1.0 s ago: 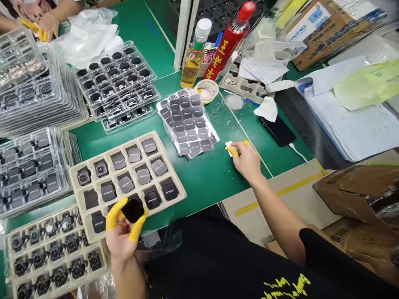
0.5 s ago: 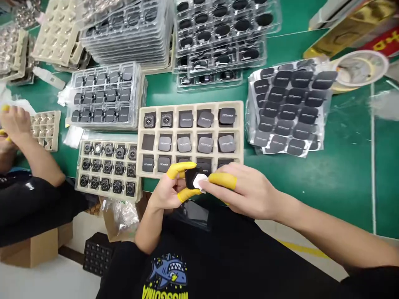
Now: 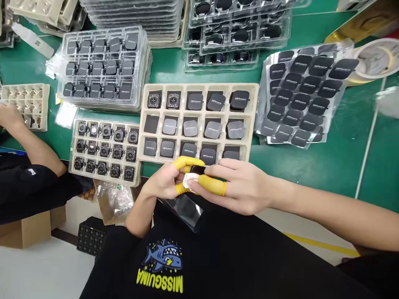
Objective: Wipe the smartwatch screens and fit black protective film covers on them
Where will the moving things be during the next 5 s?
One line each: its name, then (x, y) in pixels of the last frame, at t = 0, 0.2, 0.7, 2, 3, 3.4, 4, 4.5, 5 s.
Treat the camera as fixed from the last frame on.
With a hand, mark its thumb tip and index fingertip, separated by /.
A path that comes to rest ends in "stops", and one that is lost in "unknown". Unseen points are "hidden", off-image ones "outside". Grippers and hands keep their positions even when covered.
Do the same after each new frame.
black square smartwatch: (196, 173) (192, 168) (179, 168) (187, 174) (184, 175) (188, 181) (179, 172) (188, 177) (177, 172)
small white wiping cloth: (190, 181) (187, 171) (219, 145) (195, 162) (204, 182) (193, 190) (205, 163) (185, 186) (210, 160)
left hand: (198, 192)/(202, 166) (198, 193)/(198, 161) (184, 188)/(183, 156) (190, 193)/(188, 158) (186, 196)/(185, 159) (188, 202)/(192, 170) (183, 193)/(181, 158) (187, 200)/(191, 166) (181, 193)/(178, 158)
right hand: (201, 187)/(191, 186) (198, 178)/(188, 173) (227, 155)/(210, 153) (208, 166)/(191, 164) (216, 188)/(202, 190) (208, 202)/(205, 201) (216, 174)/(201, 174) (198, 196)/(189, 190) (226, 163)/(202, 162)

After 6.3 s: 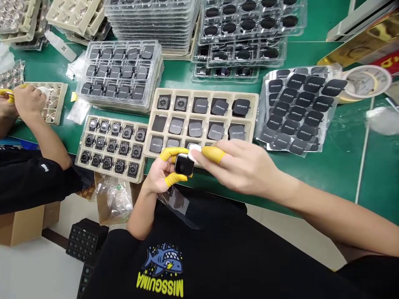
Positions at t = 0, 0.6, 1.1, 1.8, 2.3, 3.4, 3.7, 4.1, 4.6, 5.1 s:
black square smartwatch: (185, 165) (186, 166) (181, 164) (155, 157) (185, 165) (169, 187) (169, 184) (173, 183) (179, 186) (182, 181)
small white wiping cloth: (195, 153) (184, 170) (202, 175) (265, 174) (337, 174) stops
black protective film cover: hidden hidden hidden hidden hidden (194, 209) (191, 204) (192, 205) (193, 198) (196, 201)
clear plastic backing sheet: (180, 205) (180, 205) (180, 205) hidden hidden (205, 219) (203, 214) (198, 213) (198, 209) (198, 209)
left hand: (186, 183)/(186, 154) (188, 188)/(189, 159) (185, 181)/(182, 153) (166, 165)/(150, 146) (197, 179)/(180, 155) (186, 196)/(161, 177) (186, 194)/(158, 172) (190, 193)/(163, 168) (201, 198)/(171, 171) (194, 190)/(175, 169)
right hand: (205, 161)/(191, 161) (195, 176)/(186, 175) (213, 177)/(192, 178) unknown

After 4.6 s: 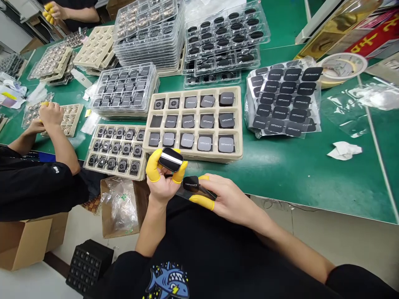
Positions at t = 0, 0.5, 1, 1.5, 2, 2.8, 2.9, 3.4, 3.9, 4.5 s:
black square smartwatch: (171, 160) (175, 160) (180, 155) (174, 153) (172, 153) (181, 155) (180, 155) (182, 155) (179, 154) (175, 150)
black protective film cover: (191, 184) (193, 185) (193, 190) (195, 186) (194, 187) (199, 187) (198, 187) (199, 187) (197, 185) (194, 183)
clear plastic backing sheet: (195, 191) (194, 190) (191, 196) (189, 192) (188, 194) (193, 200) (193, 200) (194, 202) hidden hidden
left hand: (193, 172)/(162, 145) (187, 168)/(167, 149) (189, 164)/(180, 151) (184, 157)/(173, 150) (181, 155)/(170, 150) (188, 158)/(179, 152) (188, 158)/(178, 150) (190, 160)/(181, 152) (185, 156)/(177, 151) (183, 148)/(173, 148)
right hand: (191, 197)/(194, 195) (195, 191)/(197, 201) (194, 192)/(193, 200) (191, 193)/(187, 177) (185, 196)/(186, 198) (188, 192)/(187, 194) (188, 191)/(188, 194) (188, 190)/(196, 195) (195, 181)/(193, 175) (199, 182)/(196, 187)

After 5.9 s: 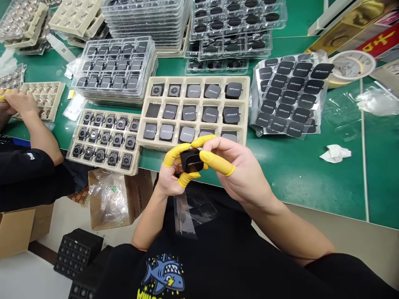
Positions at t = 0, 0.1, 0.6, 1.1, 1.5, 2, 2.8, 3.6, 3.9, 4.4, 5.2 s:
black square smartwatch: (190, 160) (189, 160) (189, 160) (188, 161) (187, 161) (188, 161) (188, 161) (188, 161) (188, 162) (187, 161) (181, 169)
black protective film cover: (194, 163) (194, 162) (193, 163) (192, 163) (191, 163) (192, 163) (192, 163) (192, 163) (192, 164) (188, 162) (181, 168)
left hand: (201, 180)/(188, 148) (201, 177)/(189, 148) (201, 179)/(187, 148) (199, 177)/(187, 148) (199, 179)/(190, 148) (198, 182)/(190, 148) (194, 180)/(189, 148) (195, 181)/(187, 148) (195, 181)/(187, 148) (195, 180)/(187, 147) (185, 187)/(184, 159)
right hand: (200, 155)/(203, 157) (198, 154)/(202, 157) (200, 154)/(201, 157) (196, 156)/(201, 158) (195, 157)/(200, 159) (193, 160)/(200, 159) (196, 155)/(201, 159) (197, 154)/(200, 159) (195, 155)/(200, 160) (196, 153)/(199, 144) (167, 175)/(186, 174)

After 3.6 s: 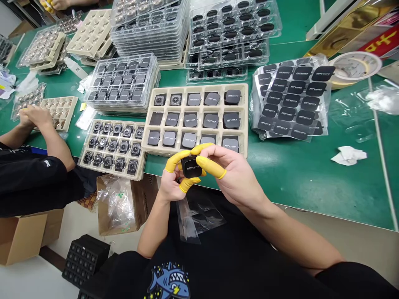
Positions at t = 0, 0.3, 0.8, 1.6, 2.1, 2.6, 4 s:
black square smartwatch: (190, 166) (190, 166) (189, 166) (184, 173) (175, 177) (174, 181) (153, 115)
black protective film cover: (192, 168) (192, 168) (190, 167) (184, 173) (175, 177) (174, 181) (153, 115)
left hand: (198, 185)/(189, 153) (197, 185)/(190, 154) (197, 184)/(189, 153) (188, 191)/(187, 164) (178, 193)/(179, 164) (178, 195)/(180, 167) (151, 179)/(148, 161)
right hand: (196, 159)/(200, 164) (194, 160)/(200, 164) (195, 158)/(200, 150) (170, 179)/(189, 178) (166, 181)/(175, 179) (160, 182)/(178, 184) (171, 102)/(174, 93)

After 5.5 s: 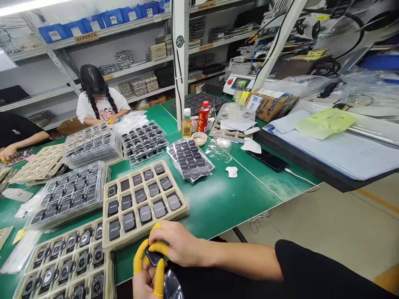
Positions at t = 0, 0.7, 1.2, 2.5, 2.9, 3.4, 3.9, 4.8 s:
black square smartwatch: (155, 256) (155, 251) hidden (158, 237) (162, 250) (162, 256) (161, 256) (158, 264)
small white wiping cloth: (232, 172) (232, 172) (232, 172) (202, 203) (168, 257) (163, 248) (161, 264) (155, 270)
right hand: (151, 248)/(149, 248) (202, 165)/(203, 164) (219, 138)/(225, 134) (204, 200)/(205, 196) (174, 247)/(166, 260) (165, 240)/(164, 246) (165, 263)/(161, 270) (159, 265)/(161, 272)

